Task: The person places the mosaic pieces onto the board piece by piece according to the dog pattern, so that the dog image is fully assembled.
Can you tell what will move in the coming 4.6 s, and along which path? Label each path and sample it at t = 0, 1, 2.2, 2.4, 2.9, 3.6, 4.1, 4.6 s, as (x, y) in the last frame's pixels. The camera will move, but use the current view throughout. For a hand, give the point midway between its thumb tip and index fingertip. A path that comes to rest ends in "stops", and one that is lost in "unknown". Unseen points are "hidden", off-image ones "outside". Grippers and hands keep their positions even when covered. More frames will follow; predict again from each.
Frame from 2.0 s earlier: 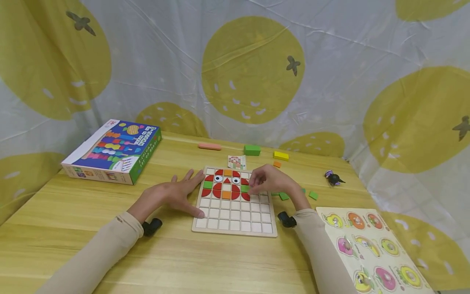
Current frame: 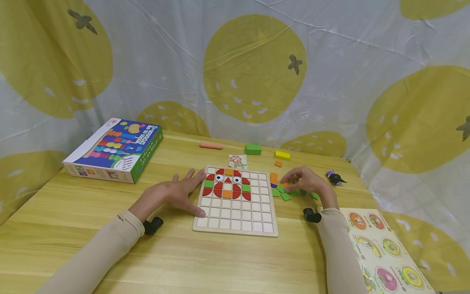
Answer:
green square tile: (281, 189) (282, 191) (246, 191) (239, 196) (228, 203) stops
right hand: (279, 187) (280, 192) (244, 190) (237, 194) (226, 200) (223, 202) (236, 192) (277, 183)

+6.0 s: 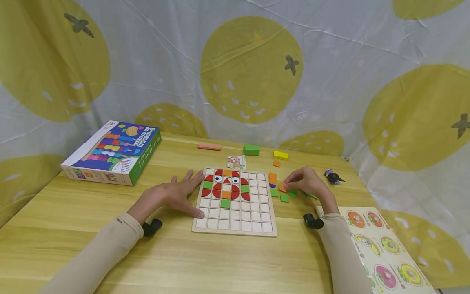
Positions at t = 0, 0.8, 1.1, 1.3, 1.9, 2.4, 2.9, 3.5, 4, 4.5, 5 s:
orange square tile: (283, 187) (256, 193) (246, 198) (242, 201) (236, 205) stops
orange square tile: (272, 176) (272, 176) (272, 176) (272, 176) (272, 176) (272, 176) (272, 176) (272, 176) (274, 179) (276, 182) (266, 188)
right hand: (280, 186) (253, 190) (243, 196) (238, 198) (232, 203) (232, 203) (254, 180) (269, 180) (267, 181) (270, 182) (262, 186)

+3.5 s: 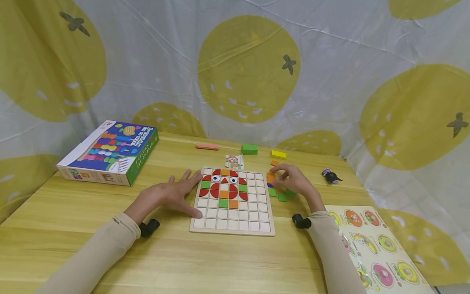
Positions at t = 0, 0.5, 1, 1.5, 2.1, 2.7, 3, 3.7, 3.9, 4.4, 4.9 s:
orange square tile: (270, 176) (272, 178) (274, 181) (264, 188) (246, 203) stops
right hand: (267, 179) (265, 180) (268, 181) (260, 185) (242, 201) (238, 204) (238, 204) (235, 203) (236, 203) (235, 203) (262, 192)

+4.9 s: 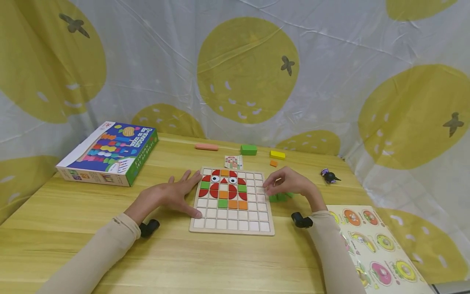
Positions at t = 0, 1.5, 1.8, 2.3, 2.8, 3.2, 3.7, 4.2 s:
green square tile: (273, 198) (272, 196) (264, 198) (256, 203) (253, 206) stops
right hand: (262, 192) (270, 196) (263, 197) (252, 200) (249, 203) (248, 203) (249, 202) (272, 181)

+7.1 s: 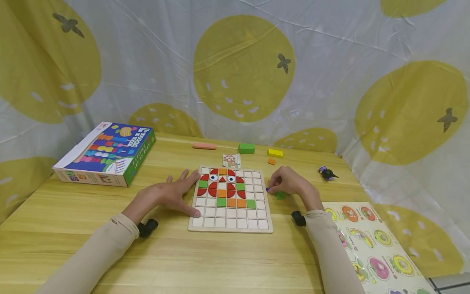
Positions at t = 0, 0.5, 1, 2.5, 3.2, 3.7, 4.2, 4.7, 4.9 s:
blue semicircle tile: (268, 189) (268, 188) (269, 183) (261, 204) stops
right hand: (265, 191) (265, 191) (267, 187) (256, 205) (255, 206) (255, 206) (255, 206) (264, 176) (269, 177)

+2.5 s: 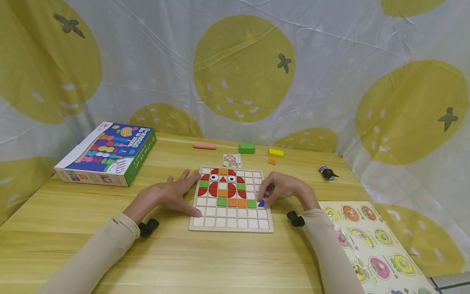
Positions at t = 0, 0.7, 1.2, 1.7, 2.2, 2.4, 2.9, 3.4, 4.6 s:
right hand: (257, 205) (256, 205) (255, 206) (255, 206) (265, 176) (269, 177) (269, 181) (270, 183) (281, 187)

